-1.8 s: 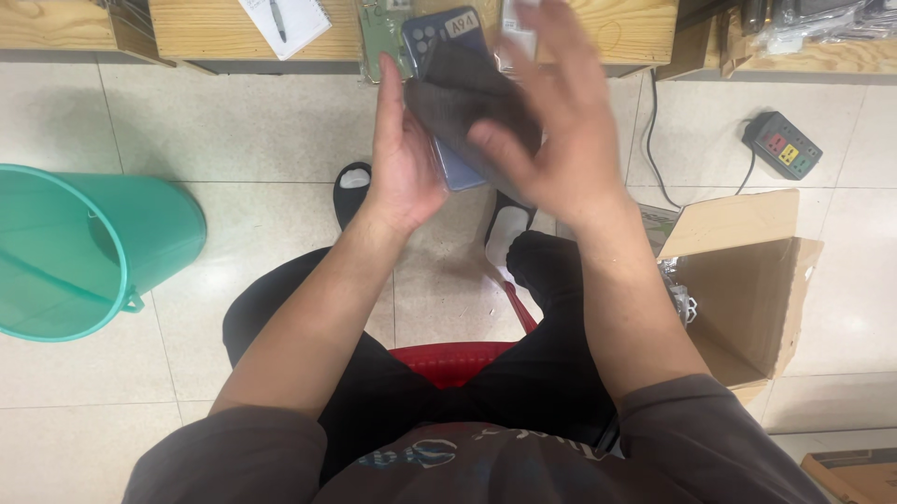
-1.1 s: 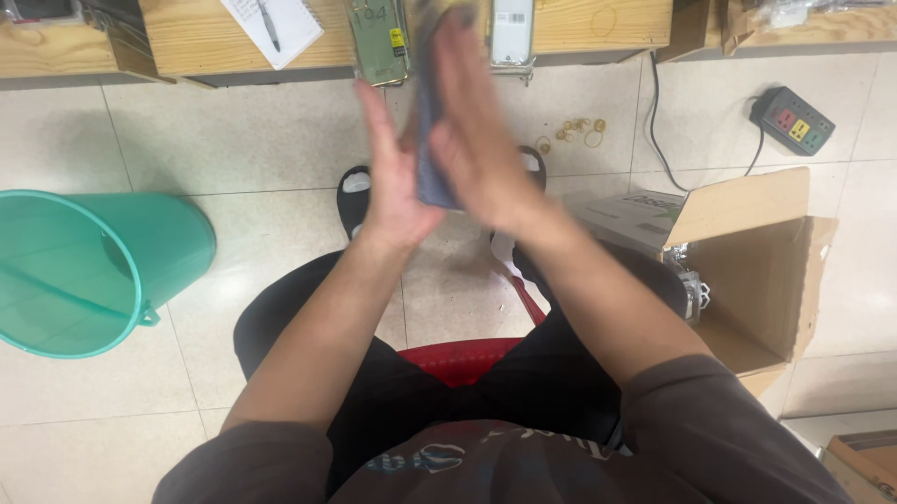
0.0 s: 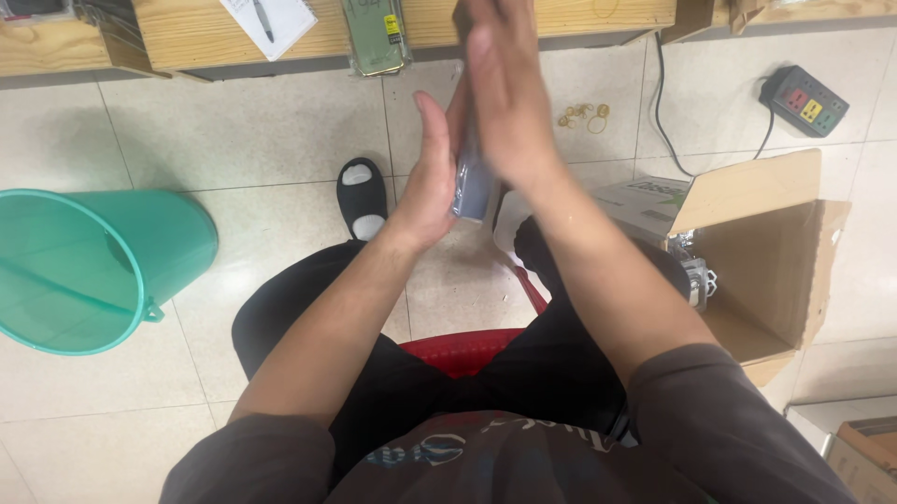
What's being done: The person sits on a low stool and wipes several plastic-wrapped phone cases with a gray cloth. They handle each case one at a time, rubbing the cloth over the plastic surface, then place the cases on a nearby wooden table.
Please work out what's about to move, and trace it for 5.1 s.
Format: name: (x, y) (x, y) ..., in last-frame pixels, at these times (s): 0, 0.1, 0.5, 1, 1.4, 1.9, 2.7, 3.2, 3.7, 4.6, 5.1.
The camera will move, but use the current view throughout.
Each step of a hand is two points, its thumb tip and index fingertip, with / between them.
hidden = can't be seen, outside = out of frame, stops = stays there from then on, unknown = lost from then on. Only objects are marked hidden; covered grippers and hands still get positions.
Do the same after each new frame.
gray cloth: (465, 35) (462, 19) (401, 63) (388, 135) (484, 57) (452, 64) (513, 71) (507, 64) (517, 63) (561, 23) (476, 115)
blue phone case in plastic wrap: (472, 147) (475, 146) (400, 111) (384, 65) (470, 131) (422, 82) (481, 107) (475, 100) (483, 97) (449, 91) (449, 98)
left hand: (423, 102)/(485, 61) (419, 103)/(483, 55) (331, 74)/(411, 26) (301, 66)/(363, 1) (474, 128)/(468, 54) (416, 78)/(406, 34) (639, 405)/(623, 431) unknown
right hand: (485, 44)/outside (490, 23)/outside (403, 138)/(410, 47) (384, 193)/(406, 103) (495, 9)/(494, 64) (424, 147)/(473, 52) (543, 16)/(531, 6) (545, 7)/outside (553, 6)/outside outside (487, 70)/(491, 26)

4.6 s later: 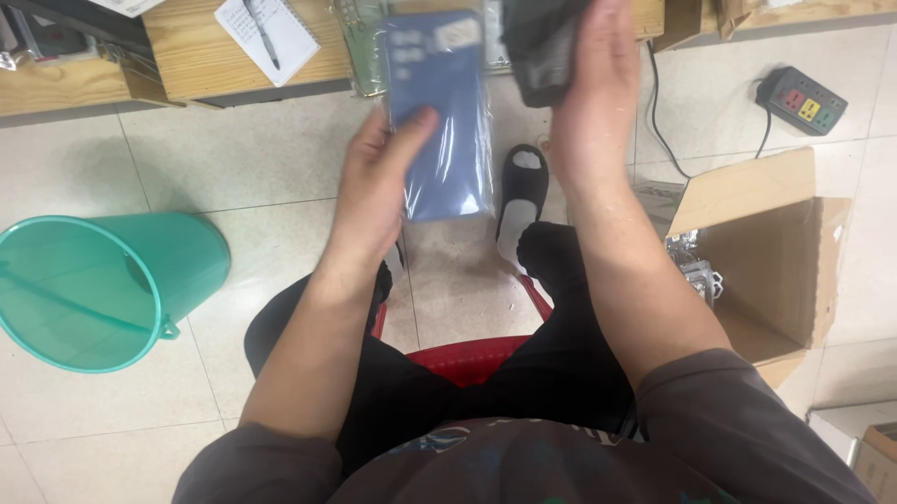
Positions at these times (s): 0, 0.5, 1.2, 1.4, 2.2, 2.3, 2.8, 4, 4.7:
gray cloth: (540, 49) (467, 135) (425, 105) (463, 115) (453, 106) (447, 106) (441, 140) (479, 132) (446, 137)
blue phone case in plastic wrap: (440, 115) (441, 121) (437, 158) (476, 191) (447, 175) (444, 175) (410, 146) (454, 181) (429, 182)
left hand: (431, 127)/(435, 100) (441, 133)/(441, 103) (460, 198)/(455, 155) (482, 182)/(483, 134) (439, 130)/(430, 109) (424, 124)/(417, 100) (387, 100)/(374, 77) (471, 191)/(439, 174) (463, 176)/(461, 154)
right hand: (607, 12)/outside (474, 94)/(477, 54) (427, 163)/(415, 75) (474, 93)/(466, 83) (445, 110)/(450, 69) (440, 116)/(445, 66) (432, 127)/(437, 102) (463, 110)/(469, 107) (446, 126)/(439, 96)

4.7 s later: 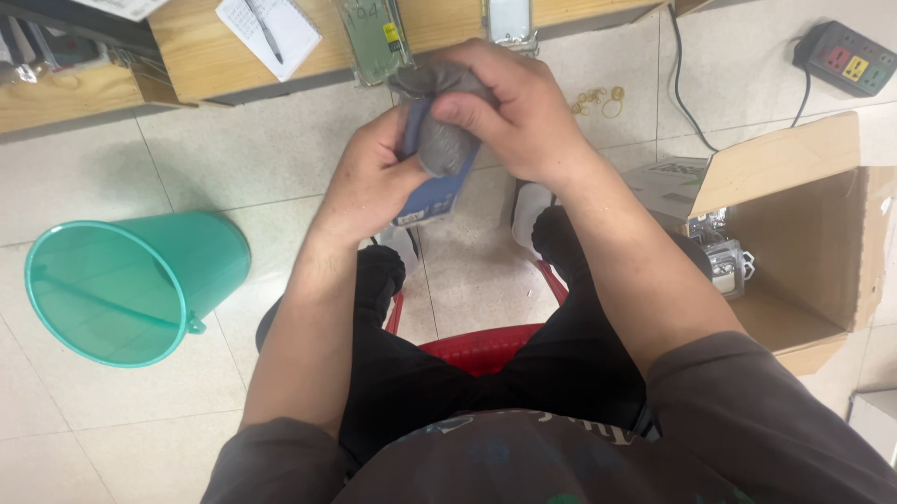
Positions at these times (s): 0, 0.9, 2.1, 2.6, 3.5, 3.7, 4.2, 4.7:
gray cloth: (443, 119) (501, 45) (443, 52) (441, 58) (461, 38) (425, 53) (461, 7) (370, 69)
blue phone case in plastic wrap: (429, 168) (416, 117) (421, 115) (456, 158) (432, 108) (386, 76) (464, 139) (357, 87)
left hand: (464, 160)/(461, 136) (420, 100)/(404, 64) (334, 82)/(420, 45) (430, 128)/(438, 89) (394, 102)/(393, 50) (338, 76)/(383, 34) (450, 134)/(449, 104) (285, 90)/(380, 26)
right hand: (442, 107)/(435, 76) (531, 12)/(510, 28) (449, 76)/outside (461, 86)/(465, 5) (477, 64)/(454, 22) (437, 108)/(432, 35) (489, 12)/(481, 14) (379, 143)/(367, 30)

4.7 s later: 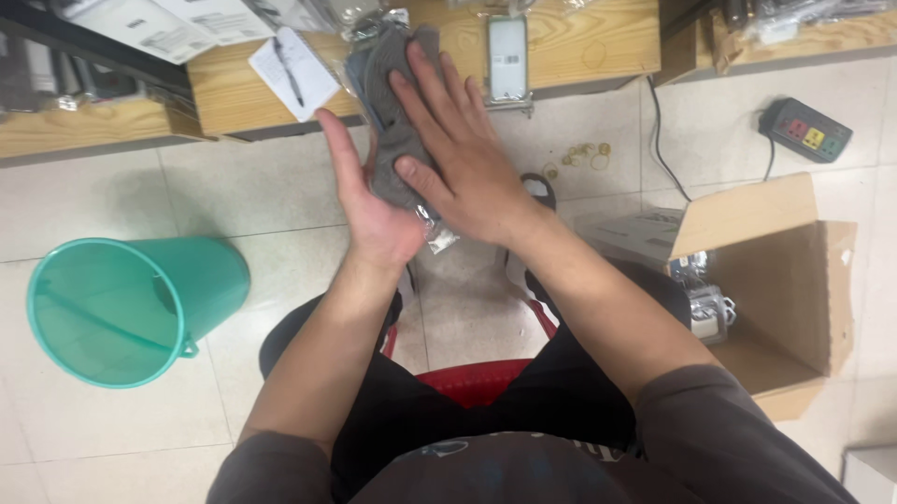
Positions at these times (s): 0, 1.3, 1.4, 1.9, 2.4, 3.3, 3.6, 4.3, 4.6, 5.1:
gray cloth: (399, 119) (438, 148) (435, 157) (460, 119) (428, 112) (441, 133) (509, 92) (473, 127) (564, 94) (493, 129)
blue phone case in plastic wrap: (385, 133) (345, 139) (326, 139) (325, 105) (353, 103) (400, 110) (442, 148) (480, 211) (506, 177) (468, 153)
left hand: (327, 132)/(407, 86) (319, 90)/(334, 77) (292, 89)/(310, 74) (345, 109)/(378, 69) (367, 119)/(417, 96) (401, 147)/(451, 107) (430, 149)/(475, 132) (493, 202)/(524, 185) (506, 199)/(518, 179) (423, 155)/(449, 136)
right hand: (402, 179)/(398, 89) (429, 147)/(429, 147) (424, 158)/(422, 155) (468, 115)/(463, 110) (434, 153)/(456, 89) (443, 139)/(474, 71) (535, 74)/(519, 63) (481, 115)/(495, 65) (579, 65)/(557, 77) (501, 112)/(480, 133)

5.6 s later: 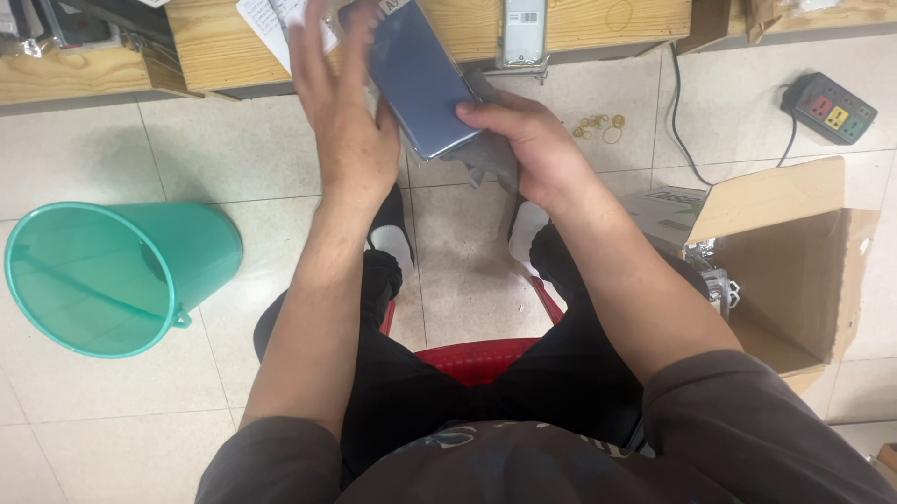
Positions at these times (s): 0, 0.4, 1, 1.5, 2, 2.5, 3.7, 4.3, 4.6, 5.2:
gray cloth: (491, 147) (437, 147) (506, 145) (534, 92) (418, 116) (417, 108) (423, 106) (414, 91) (447, 115) (539, 47)
blue phone case in plastic wrap: (418, 77) (398, 65) (469, 61) (507, 17) (513, 4) stops
green phone case in plastic wrap: (384, 39) (384, 39) (384, 39) (384, 39) (384, 39) (375, 43) (377, 35) (367, 29) (394, 39) (388, 29)
left hand: (372, 101)/(369, 32) (408, 81)/(408, 69) (442, 76)/(377, 54) (522, 168)/(503, 135) (531, 154)/(532, 132) (484, 129)/(501, 117) (509, 140)/(531, 135) (480, 117)/(512, 115) (361, 58)/(348, 44) (401, 74)/(407, 41)
right hand: (463, 118)/(451, 107) (418, 160)/(432, 150) (497, 118)/(501, 124) (539, 64)/(534, 84) (409, 74)/(434, 96) (408, 76)/(427, 77) (402, 63)/(433, 74) (396, 63)/(423, 59) (429, 94)/(454, 86) (569, 57)/(587, 14)

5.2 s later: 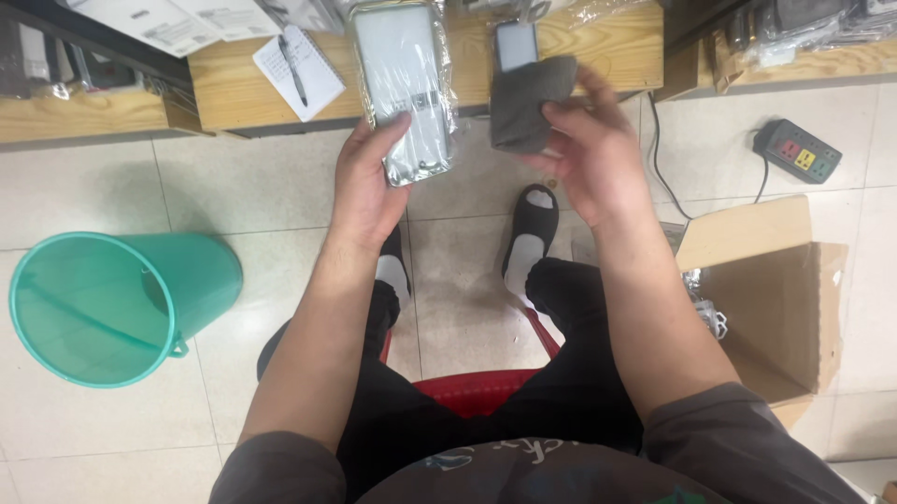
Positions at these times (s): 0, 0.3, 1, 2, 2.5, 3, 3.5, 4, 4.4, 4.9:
gray cloth: (530, 104) (542, 110) (549, 78) (546, 94) (421, 178) (500, 129) (435, 140) (537, 94) (421, 163) (514, 111)
green phone case in plastic wrap: (402, 92) (404, 106) (469, 179) (405, 137) (379, 121) (369, 152) (457, 221) (412, 174) (432, 136) (439, 151)
left hand: (410, 126)/(415, 97) (418, 147)/(409, 112) (444, 159)/(513, 167) (382, 129)/(407, 92) (364, 124)/(354, 89) (376, 156)/(351, 109) (454, 209)/(466, 141) (397, 150)/(395, 126) (366, 138)/(436, 140) (396, 147)/(425, 123)
right hand: (556, 112)/(571, 76) (563, 135)/(569, 66) (563, 117)/(555, 67) (578, 118)/(571, 80) (446, 231)/(418, 186) (523, 144)/(525, 102) (456, 175)/(445, 133) (557, 102)/(555, 75) (436, 218)/(404, 186) (523, 122)/(524, 91)

